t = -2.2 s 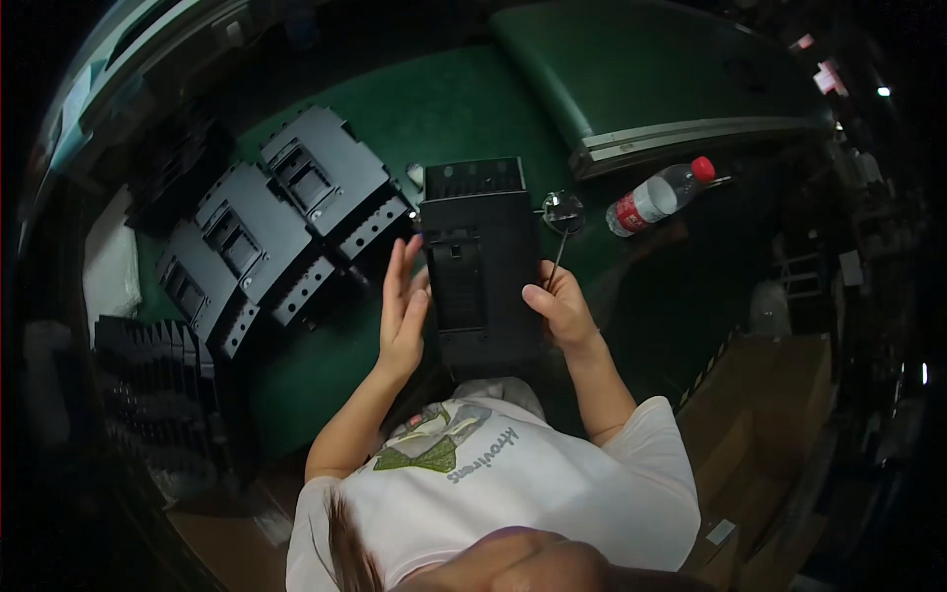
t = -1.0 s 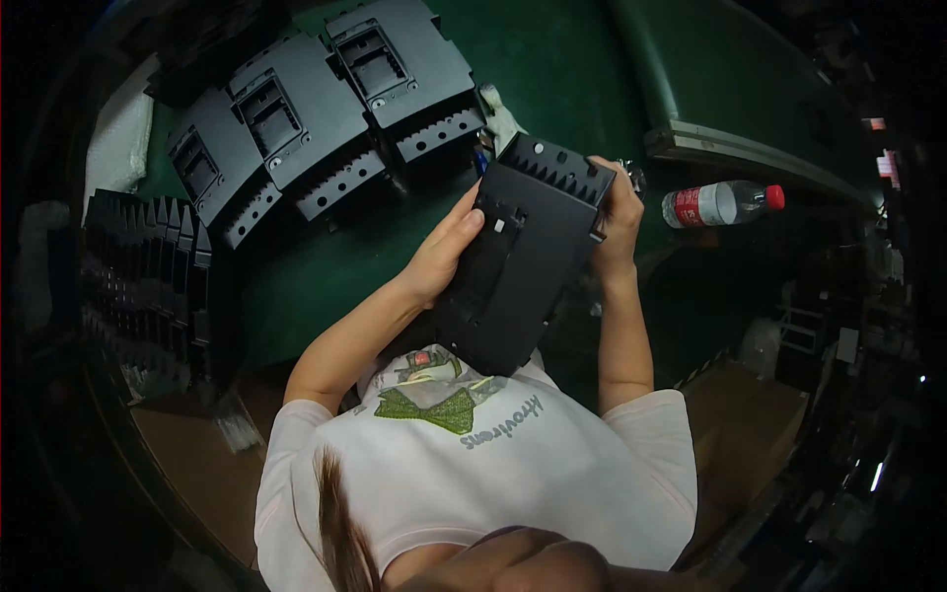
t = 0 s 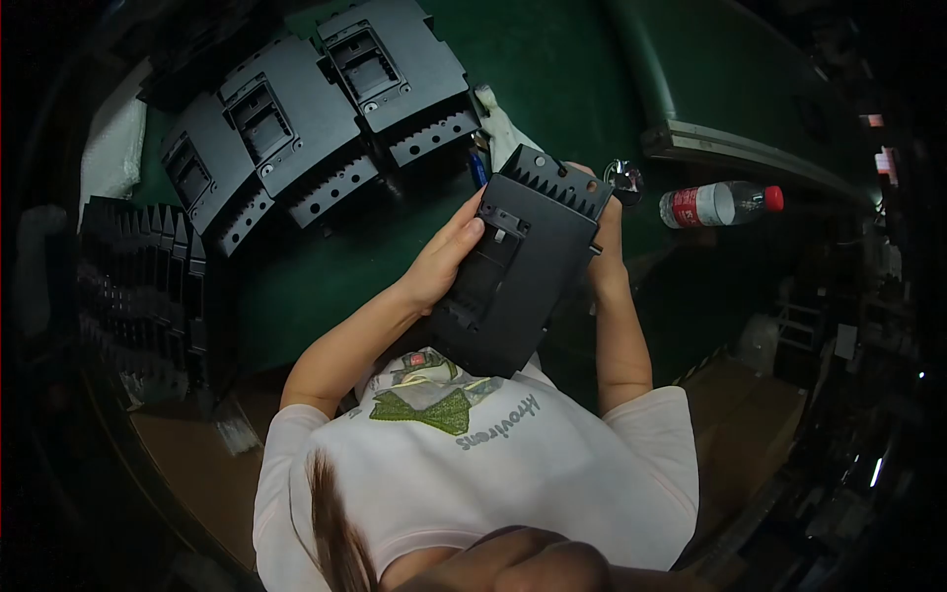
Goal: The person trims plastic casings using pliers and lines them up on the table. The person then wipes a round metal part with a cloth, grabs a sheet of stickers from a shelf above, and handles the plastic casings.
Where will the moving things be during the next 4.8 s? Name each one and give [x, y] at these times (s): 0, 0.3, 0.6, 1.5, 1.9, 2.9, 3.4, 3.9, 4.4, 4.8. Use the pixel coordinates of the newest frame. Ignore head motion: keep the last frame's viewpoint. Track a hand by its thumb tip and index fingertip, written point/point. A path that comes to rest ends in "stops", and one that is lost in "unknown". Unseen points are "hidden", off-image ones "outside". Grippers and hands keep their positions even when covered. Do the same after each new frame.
black plastic casing: [518, 259] [510, 236] [513, 230] [502, 225] [452, 163] [432, 238] [409, 235] [386, 204] [116, 33] [162, 82]
thin metal rod: hidden hidden hidden hidden hidden [630, 288] [610, 204] [564, 155] stops
right hand: [549, 210]/[556, 175] [556, 219]/[563, 191] [520, 240]/[552, 205] [604, 207]/[569, 200] [574, 244]/[581, 222] [590, 262]/[604, 255] [620, 185]/[617, 155] [537, 263]/[550, 163] unknown

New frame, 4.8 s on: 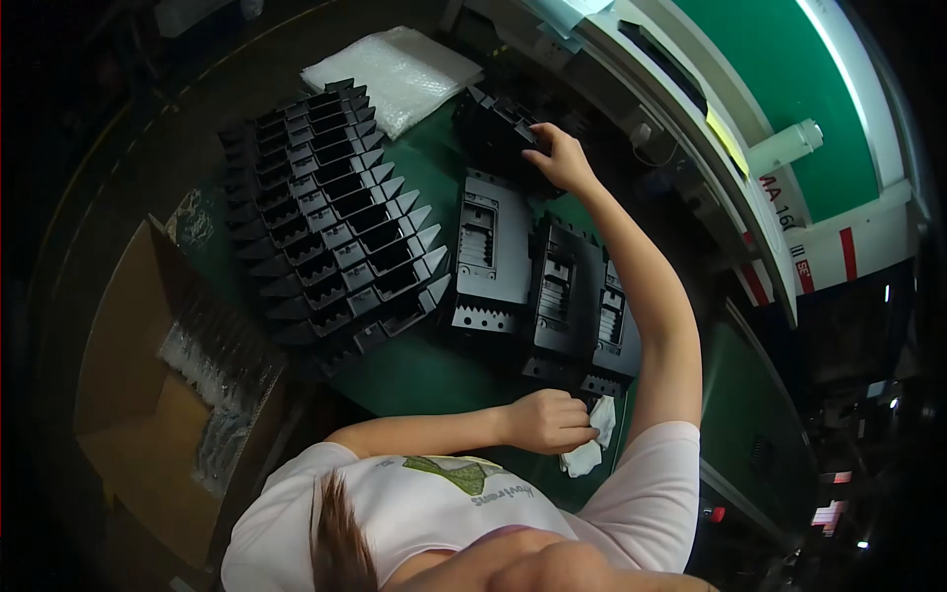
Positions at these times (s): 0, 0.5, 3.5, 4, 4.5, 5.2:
black plastic casing: [506, 133] [496, 137] [530, 165] stops
black plastic casing: [770, 486] [770, 486] [770, 486] [770, 486] [770, 486] [754, 444]
yellow sticker sheet: [727, 144] [727, 144] [751, 106] [800, 110] [802, 147] [793, 251]
right hand: [524, 155]/[531, 130] [517, 163]/[518, 130] [745, 117]/[741, 114] [805, 118]/[802, 112] [707, 138]/[711, 120] [734, 414]/[753, 413]

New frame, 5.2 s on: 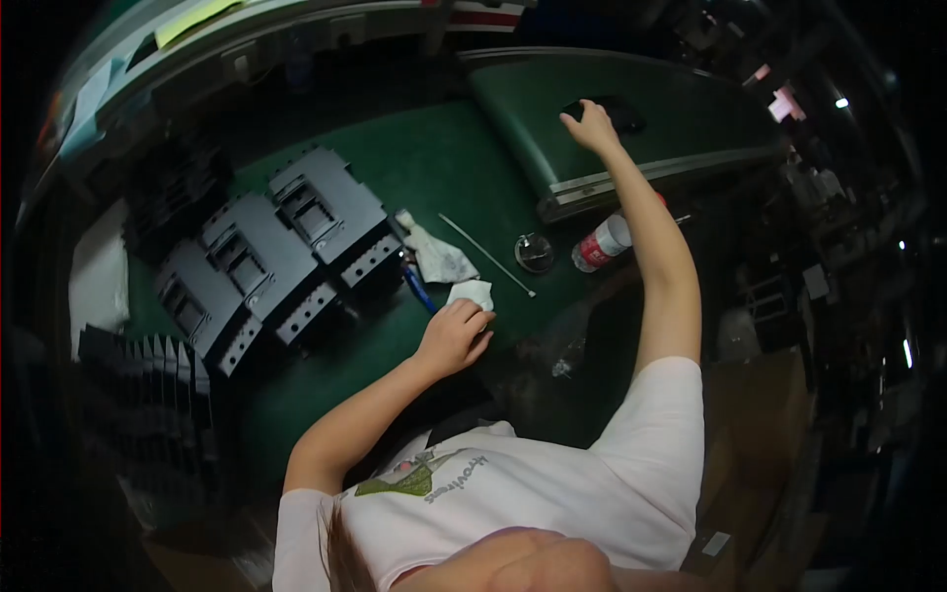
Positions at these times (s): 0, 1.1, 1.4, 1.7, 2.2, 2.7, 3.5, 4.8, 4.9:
black plastic casing: [607, 115] [434, 183] [304, 242] [284, 239] [314, 240] [339, 241] [376, 254] [346, 240] [347, 233]
blue-handled cutting pliers: [416, 281] [416, 281] [416, 281] [410, 272] [457, 220] [453, 215] [382, 248] [493, 365] [454, 325]
left hand: [489, 335]/[489, 320] [373, 236]/[416, 216] [216, 230]/[255, 210] [208, 225]/[249, 203] [245, 213]/[290, 195] [275, 216]/[323, 205] [315, 220]/[368, 209] [315, 242]/[310, 200] [319, 240]/[306, 194]
right hand: [559, 116]/[579, 96] [455, 291]/[445, 231] [423, 294]/[433, 265] [411, 290]/[421, 273] [467, 225]/[458, 229] [444, 243]/[449, 238] [418, 252]/[400, 215] [512, 368]/[499, 349] [466, 340]/[457, 313]

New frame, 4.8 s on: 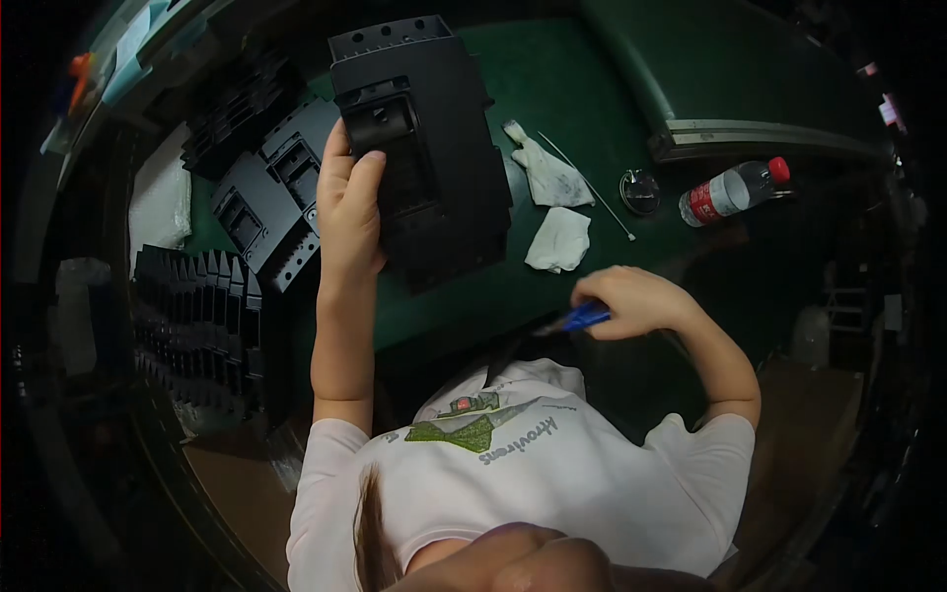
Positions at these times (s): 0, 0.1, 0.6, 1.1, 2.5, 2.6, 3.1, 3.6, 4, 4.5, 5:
black plastic casing: [422, 151] [424, 142] [453, 158] [510, 207] [538, 233] [543, 238] [550, 243] [548, 248] [553, 262] [432, 201] [424, 343]
thin metal rod: [589, 185] [589, 185] [574, 163] [589, 149] hidden hidden hidden hidden hidden [597, 154] [583, 178]
blue-handled cutting pliers: [577, 318] [539, 265] [526, 252] stops
left hand: [379, 152]/[376, 104] [382, 150]/[371, 96] [406, 173]/[407, 106] [469, 162]/[470, 124] [515, 209]/[498, 130] [519, 212]/[502, 132] [526, 221]/[510, 137] [526, 222]/[514, 144] [533, 233]/[530, 162] [396, 237]/[383, 142] [423, 384]/[369, 347]
right hand: [596, 321]/[586, 296] [552, 280]/[546, 247] [574, 157]/[575, 144] [597, 129]/[589, 114] [590, 174]/[593, 144] [595, 169]/[591, 145] [580, 171]/[589, 145] [582, 182]/[596, 149] [568, 188]/[575, 157] [590, 147]/[585, 142] [491, 320]/[473, 287]

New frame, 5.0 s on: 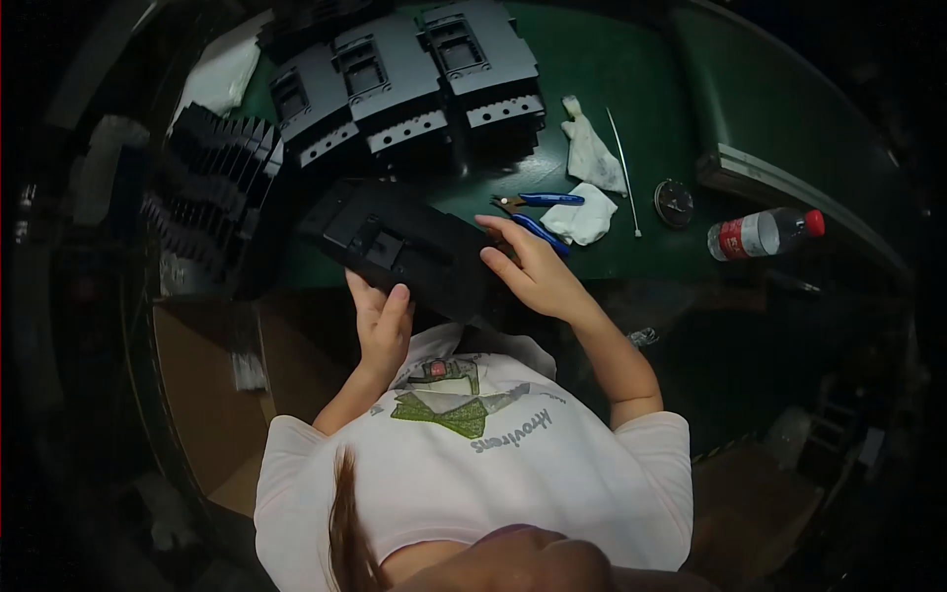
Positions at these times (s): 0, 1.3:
black plastic casing: [414, 252] [379, 251]
left hand: [397, 289]/[361, 239] [373, 275]/[386, 233]
right hand: [488, 253]/[481, 218] [488, 224]/[481, 196]

